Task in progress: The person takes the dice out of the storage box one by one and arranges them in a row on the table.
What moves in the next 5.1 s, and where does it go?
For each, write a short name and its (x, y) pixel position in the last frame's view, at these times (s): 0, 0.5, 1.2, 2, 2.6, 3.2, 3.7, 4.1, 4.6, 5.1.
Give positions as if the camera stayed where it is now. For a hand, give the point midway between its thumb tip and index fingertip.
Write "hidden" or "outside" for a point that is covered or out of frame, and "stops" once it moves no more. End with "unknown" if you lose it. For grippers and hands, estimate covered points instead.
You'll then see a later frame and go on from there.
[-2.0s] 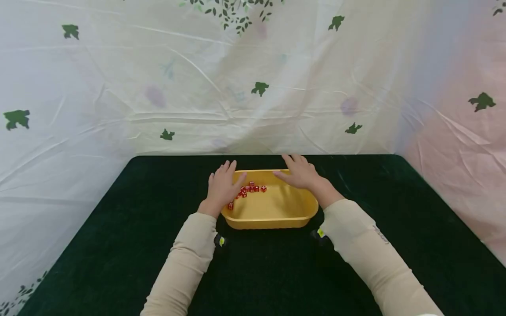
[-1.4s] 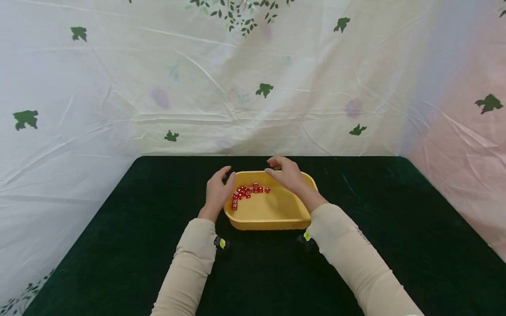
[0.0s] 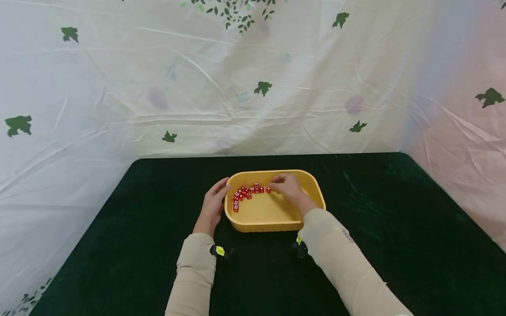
red die with white dots: (268, 190) (268, 191) (267, 191) (269, 188) (275, 175) (296, 162) (320, 161) (328, 173) (326, 193) (325, 199)
right hand: (271, 183) (269, 188) (268, 192) (269, 189) (275, 177) (296, 164) (320, 162) (328, 175) (327, 192) (325, 198)

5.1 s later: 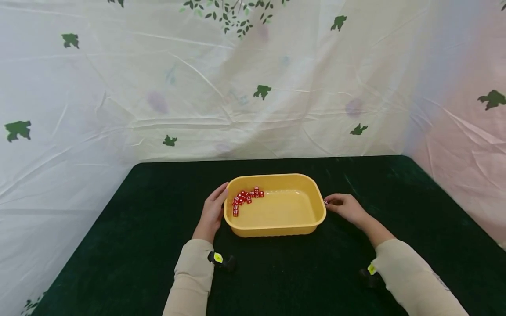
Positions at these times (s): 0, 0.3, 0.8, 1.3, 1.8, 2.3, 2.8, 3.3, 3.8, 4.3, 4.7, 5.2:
right hand: (325, 202) (325, 204) (325, 204) (335, 200) (332, 180) (307, 170) (278, 173) (264, 183) (261, 190) (260, 192) (261, 194) (261, 196)

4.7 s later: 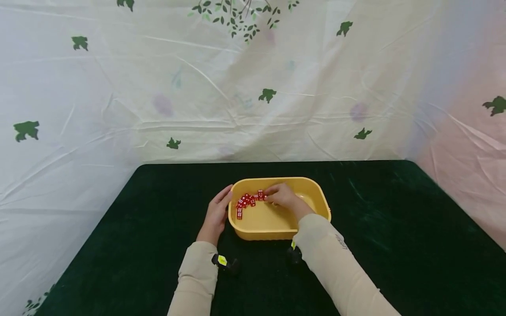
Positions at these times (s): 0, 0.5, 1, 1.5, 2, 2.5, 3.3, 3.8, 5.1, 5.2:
red die with white dots: (266, 197) (265, 199) (267, 198) (279, 187) (299, 177) (327, 176) (336, 201) (335, 207) stops
right hand: (265, 197) (265, 199) (266, 200) (278, 188) (298, 179) (326, 177) (337, 200) (335, 206) (339, 202) (340, 198)

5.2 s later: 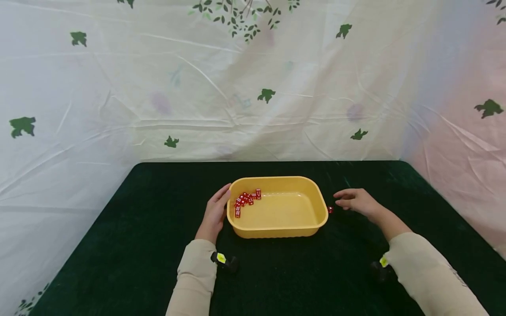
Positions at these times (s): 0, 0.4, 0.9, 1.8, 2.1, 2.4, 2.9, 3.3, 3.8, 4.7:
right hand: (336, 198) (331, 180) (305, 171) (261, 185) (253, 191) (253, 195) (252, 199) stops

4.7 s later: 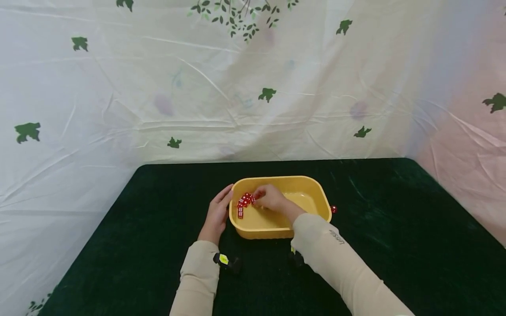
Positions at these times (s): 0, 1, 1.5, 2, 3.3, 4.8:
red die with white dots: (254, 201) (275, 183) (310, 175) (332, 188) (337, 207) (338, 210)
right hand: (254, 201) (276, 183) (311, 175) (334, 187) (339, 206) (331, 173)

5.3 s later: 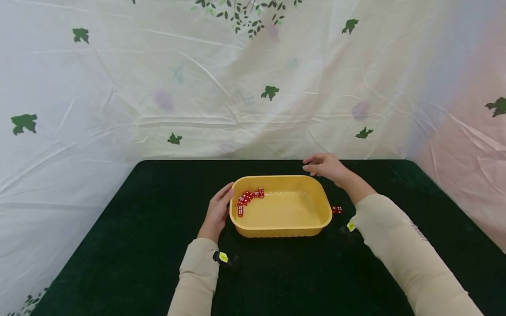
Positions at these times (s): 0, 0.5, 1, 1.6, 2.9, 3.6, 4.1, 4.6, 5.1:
red die with white dots: (261, 190) (261, 190) (261, 190) (261, 190) (266, 197) (274, 192) (285, 180) (311, 175) (337, 181)
right hand: (304, 166) (275, 177) (263, 187) (261, 191) (265, 198) (272, 195) (284, 182) (309, 178) (335, 182)

